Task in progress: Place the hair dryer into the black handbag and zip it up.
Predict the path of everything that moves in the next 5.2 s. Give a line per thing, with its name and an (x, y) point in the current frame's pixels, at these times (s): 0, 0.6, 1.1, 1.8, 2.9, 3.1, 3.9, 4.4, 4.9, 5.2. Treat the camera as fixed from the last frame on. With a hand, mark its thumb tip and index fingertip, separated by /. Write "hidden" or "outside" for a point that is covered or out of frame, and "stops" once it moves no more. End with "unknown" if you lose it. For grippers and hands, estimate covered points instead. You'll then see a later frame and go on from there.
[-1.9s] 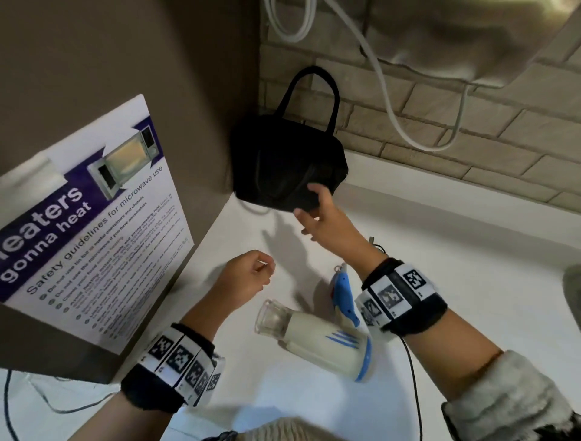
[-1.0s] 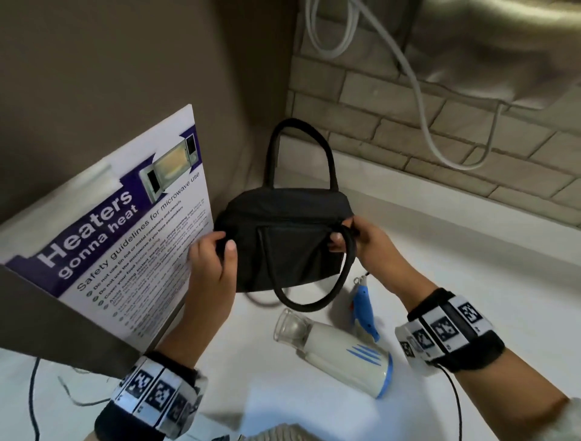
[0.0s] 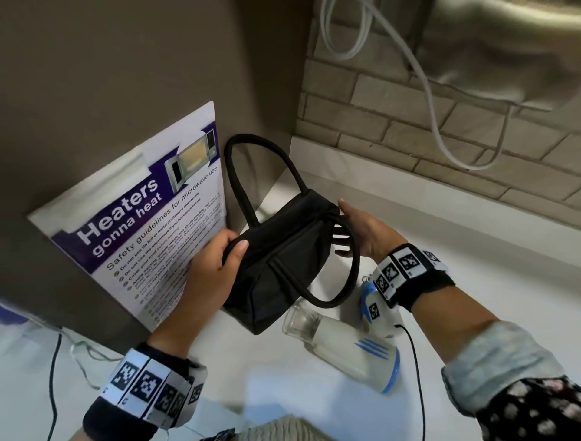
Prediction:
black handbag: (279, 258) (276, 253) (271, 248) (286, 239) (277, 251) (278, 254) (272, 253) stops
white and blue hair dryer: (350, 346) (350, 346) (350, 346) (350, 346) (350, 346) (350, 346) (363, 355) (368, 356) (392, 357) (405, 342)
left hand: (242, 243)/(242, 250) (246, 235)/(252, 237) (248, 217)/(257, 222) (251, 222)/(246, 249) (242, 221)/(237, 209) (250, 228)/(247, 207) (347, 369)/(383, 328) (329, 375)/(379, 351) (352, 383)/(392, 363) (376, 359)/(411, 351)
right hand: (334, 200)/(325, 224) (329, 193)/(331, 196) (261, 241)/(269, 247) (253, 271)/(243, 260) (300, 279)/(290, 256) (309, 262)/(303, 235) (400, 286)/(387, 260) (395, 302)/(371, 276) (410, 327)/(400, 299) (431, 319)/(427, 285)

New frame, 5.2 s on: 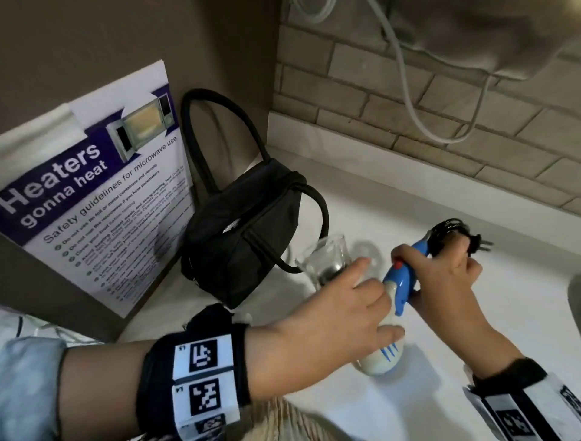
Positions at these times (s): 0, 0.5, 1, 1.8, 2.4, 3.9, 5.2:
black handbag: (241, 230) (241, 230) (241, 230) (241, 230) (243, 242) (249, 245) (254, 237)
white and blue hair dryer: (370, 314) (313, 178) (263, 152) (266, 146) (259, 187) (235, 246) hidden
left hand: (342, 331)/(376, 322) (301, 239)/(327, 171) (282, 183)/(222, 114) (287, 186)/(242, 110) (226, 194)/(230, 174) (220, 188)/(221, 175) (210, 229)/(208, 223)
right hand: (399, 292)/(395, 259) (373, 181)/(377, 153) (327, 174)/(338, 132) (297, 190)/(299, 158) (305, 155)/(297, 162) (258, 233)/(260, 231) (258, 211)/(257, 215)

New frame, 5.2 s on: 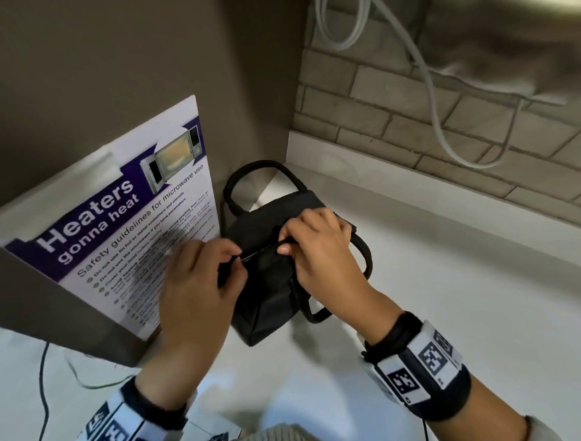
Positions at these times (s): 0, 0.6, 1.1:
left hand: (234, 258)/(233, 252) (235, 289)/(243, 303) (240, 290)/(231, 310)
right hand: (282, 240)/(280, 243) (283, 242)/(277, 248) (263, 280)/(257, 259)

